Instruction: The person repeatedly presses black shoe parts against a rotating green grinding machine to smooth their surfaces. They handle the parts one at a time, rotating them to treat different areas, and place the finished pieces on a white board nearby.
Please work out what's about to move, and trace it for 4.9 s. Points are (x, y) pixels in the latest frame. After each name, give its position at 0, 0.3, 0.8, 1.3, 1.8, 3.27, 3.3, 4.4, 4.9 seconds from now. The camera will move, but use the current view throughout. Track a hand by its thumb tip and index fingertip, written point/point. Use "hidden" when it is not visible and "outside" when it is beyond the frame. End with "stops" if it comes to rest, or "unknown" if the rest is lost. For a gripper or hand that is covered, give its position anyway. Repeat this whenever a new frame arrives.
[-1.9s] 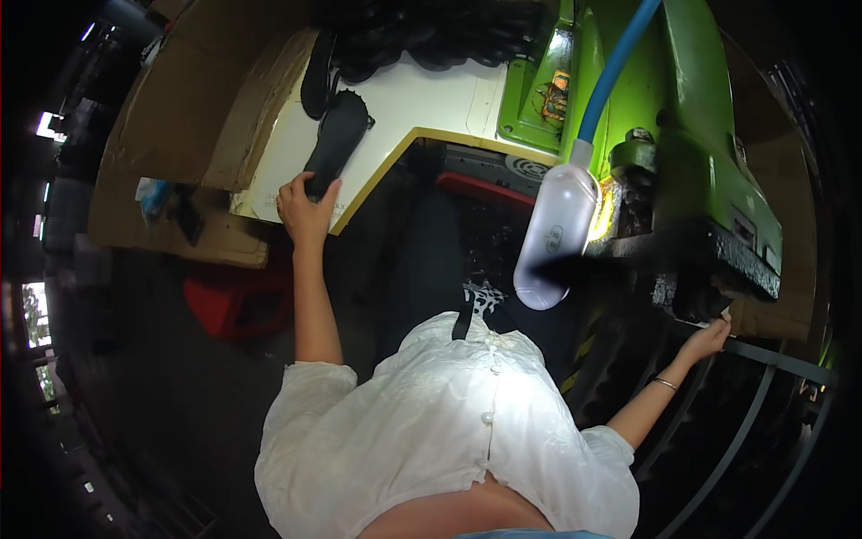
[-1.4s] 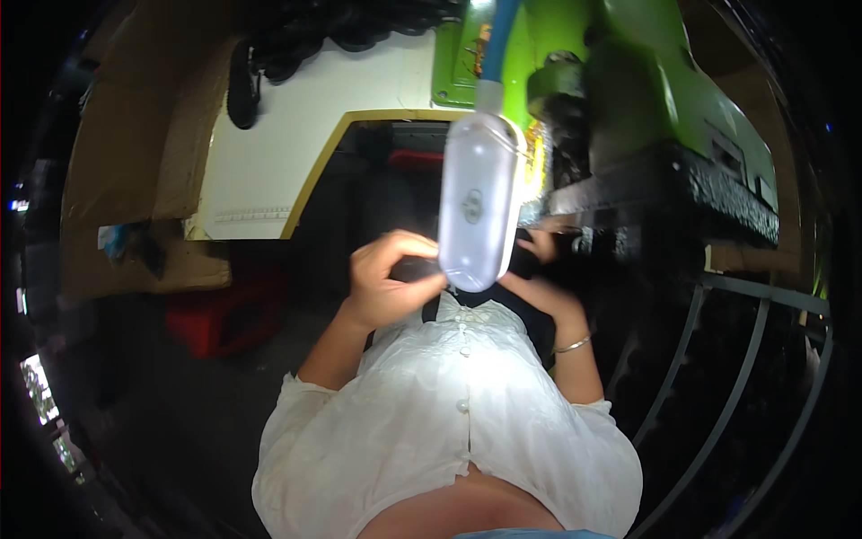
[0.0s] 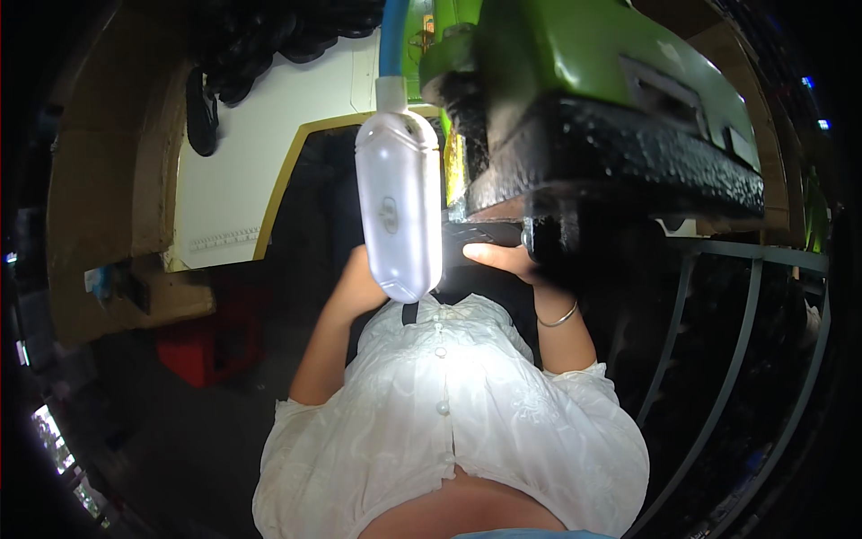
black shoe sole: (465, 243) (480, 234) (470, 238) (434, 247) (710, 206) hidden hidden hidden hidden
black shoe sole: (201, 112) (201, 112) (201, 112) (201, 112) (201, 112) (461, 258) (467, 256) (452, 239) (480, 233)
left hand: (422, 276)/(417, 243) (502, 252)/(495, 220) (465, 250)/(454, 220) (409, 268)/(406, 242) (408, 244)/(403, 227) (471, 255)/(463, 233) (473, 252)/(471, 237) (379, 239)/(369, 211) (492, 245)/(488, 217)
right hand: (474, 249)/(479, 206) (485, 252)/(488, 207) (568, 237)/(578, 207) (454, 249)/(471, 185) (695, 218)/(708, 217) (452, 283)/(445, 261) (450, 295)/(442, 272) (488, 241)/(500, 201) (494, 256)/(494, 220)

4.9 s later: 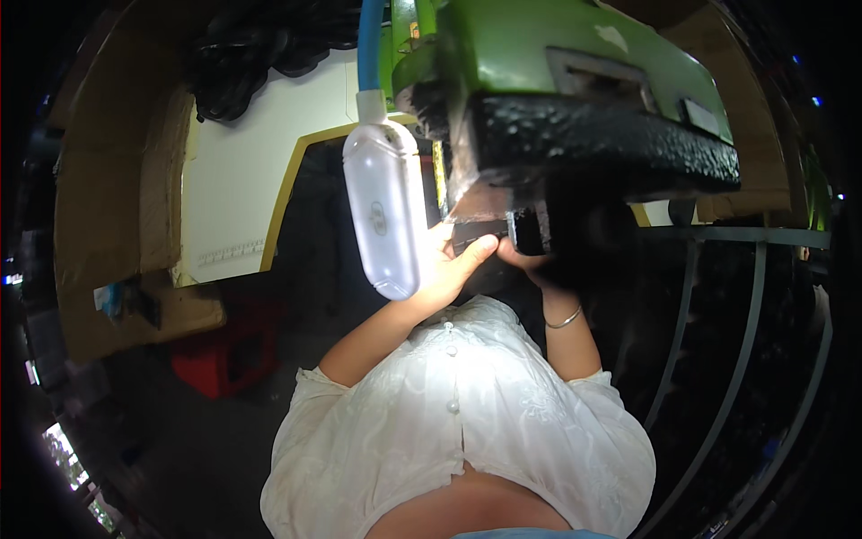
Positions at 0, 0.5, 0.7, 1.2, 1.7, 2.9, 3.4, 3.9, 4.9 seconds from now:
black shoe sole: (478, 234) (468, 242) (449, 242) (504, 269) (652, 205) hidden hidden hidden hidden
black shoe sole: hidden hidden hidden hidden hidden (468, 245) (476, 256) (483, 247) (482, 264)
left hand: (492, 245)/(486, 217) (436, 264)/(427, 232) (383, 262)/(368, 228) (466, 283)/(459, 252) (341, 139)/(329, 119) (387, 258)/(366, 238) (492, 253)/(480, 236) (448, 249)/(438, 222) (472, 249)/(460, 218)
right hand: (494, 256)/(492, 220) (555, 245)/(555, 219) (511, 246)/(516, 204) (529, 220)/(542, 197) (640, 212)/(657, 201) (484, 258)/(493, 226) (444, 297)/(442, 271) (553, 263)/(554, 235) (524, 281)/(529, 268)

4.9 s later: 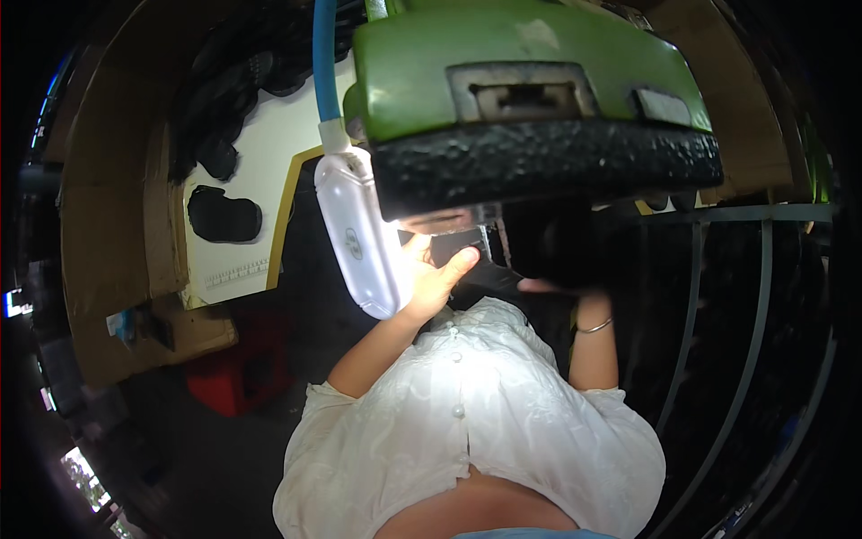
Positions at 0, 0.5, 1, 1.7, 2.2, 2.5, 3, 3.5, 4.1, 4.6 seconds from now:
black shoe sole: (482, 267) (438, 251) (491, 277) (662, 195) hidden hidden hidden hidden hidden hidden
black shoe sole: (224, 216) (224, 216) (224, 216) (235, 217) (486, 272) (486, 252) (473, 245) (427, 245) (475, 248) (435, 247)
left hand: (470, 253)/(457, 223) (393, 253)/(377, 225) (489, 303)/(473, 291) (284, 243)/(267, 217) (501, 273)/(495, 251) (508, 254)/(497, 247) (476, 251)/(470, 226) (369, 254)/(356, 231) (473, 247)/(471, 225) (405, 263)/(389, 238)
right hand: (527, 280)/(531, 267) (508, 239)/(503, 208) (480, 241)/(491, 192) (666, 183)/(677, 176) (488, 274)/(467, 255) (466, 315)/(457, 279) (561, 271)/(555, 253) (480, 242)/(481, 208) (487, 285)/(486, 254) (527, 242)/(525, 199)

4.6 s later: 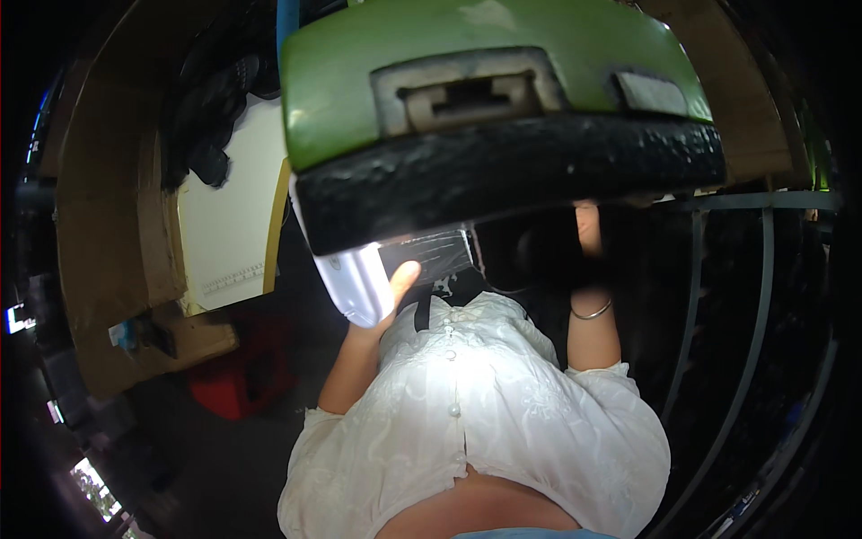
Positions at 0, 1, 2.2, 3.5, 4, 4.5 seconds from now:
black shoe sole: (438, 256) (683, 159) hidden hidden hidden hidden
black shoe sole: (207, 162) (207, 162) (485, 253) (457, 247) (460, 244) (422, 256)
left hand: (406, 266)/(389, 241) (294, 161)/(260, 142) (492, 247)/(472, 235) (469, 254)/(453, 229) (470, 250)/(447, 212) (383, 274)/(377, 248)
right hand: (532, 243)/(529, 199) (660, 184)/(668, 169) (455, 289)/(450, 267) (467, 247)/(465, 207) (574, 224)/(572, 193) (455, 251)/(467, 185)

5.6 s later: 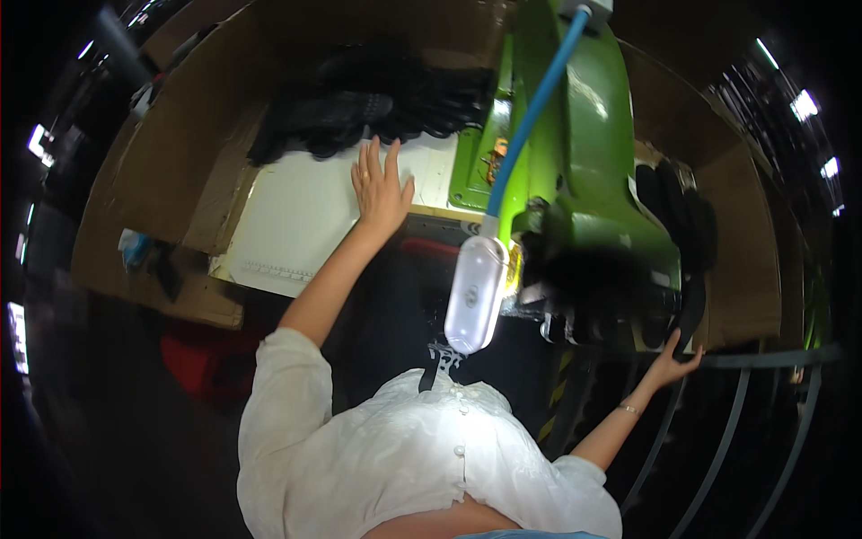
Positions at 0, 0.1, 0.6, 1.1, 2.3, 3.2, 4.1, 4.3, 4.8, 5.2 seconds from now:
black shoe sole: hidden hidden (318, 124) (317, 194) (521, 345) (505, 324) (459, 326) (472, 341) (708, 317) hidden
black shoe sole: hidden hidden hidden hidden (333, 195) (333, 195) (333, 195) (333, 195) (317, 182) (394, 240)
left hand: (408, 178)/(398, 142) (381, 143)/(380, 106) (336, 146)/(350, 121) (310, 229)/(306, 192) (503, 342)/(499, 312) (509, 336)/(508, 313) (410, 312)/(411, 291) (462, 368)/(462, 350) (333, 240)/(326, 216) (365, 282)/(373, 265)
right hand: (679, 331)/(700, 344) (683, 340)/(703, 348) (682, 342)/(698, 342) (614, 317)/(627, 303) (568, 382)/(570, 355) (503, 346)/(509, 315) (486, 334)/(508, 291) (476, 336)/(506, 282) (705, 324)/(717, 322) (631, 322)/(638, 315)

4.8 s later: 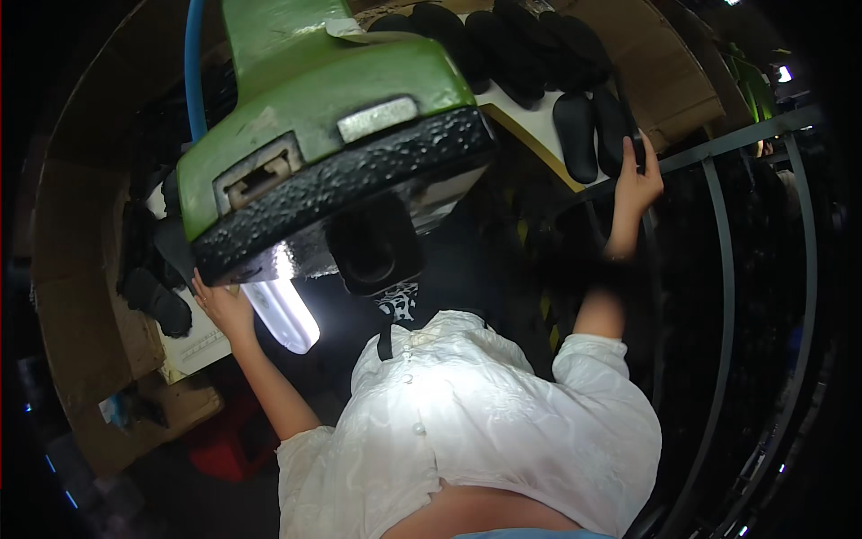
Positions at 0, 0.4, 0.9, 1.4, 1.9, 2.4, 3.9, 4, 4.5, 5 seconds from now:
black shoe sole: (178, 251) (241, 266) (386, 280) (367, 274) (347, 286) (380, 287) (618, 122) (602, 121) hidden hidden
black shoe sole: (158, 302) (158, 302) (158, 302) (158, 302) (158, 302) (158, 302) (158, 302) (158, 302) (158, 294) (419, 298)
left hand: (230, 281)/(211, 267) (266, 305)/(260, 287) (425, 265)/(413, 256) (389, 278)/(373, 256) (387, 318)/(369, 286) (403, 269)/(390, 250) (298, 283)/(288, 284) (250, 282)/(230, 275) (181, 303)/(167, 298) (406, 325)/(382, 269)
right hand: (625, 140)/(639, 132) (542, 176)/(546, 165) (394, 323)/(388, 293) (495, 266)/(481, 232) (394, 283)/(385, 240) (458, 306)/(444, 276) (619, 132)/(630, 123) (601, 137)/(612, 126) (554, 167)/(558, 154) (454, 324)/(429, 301)

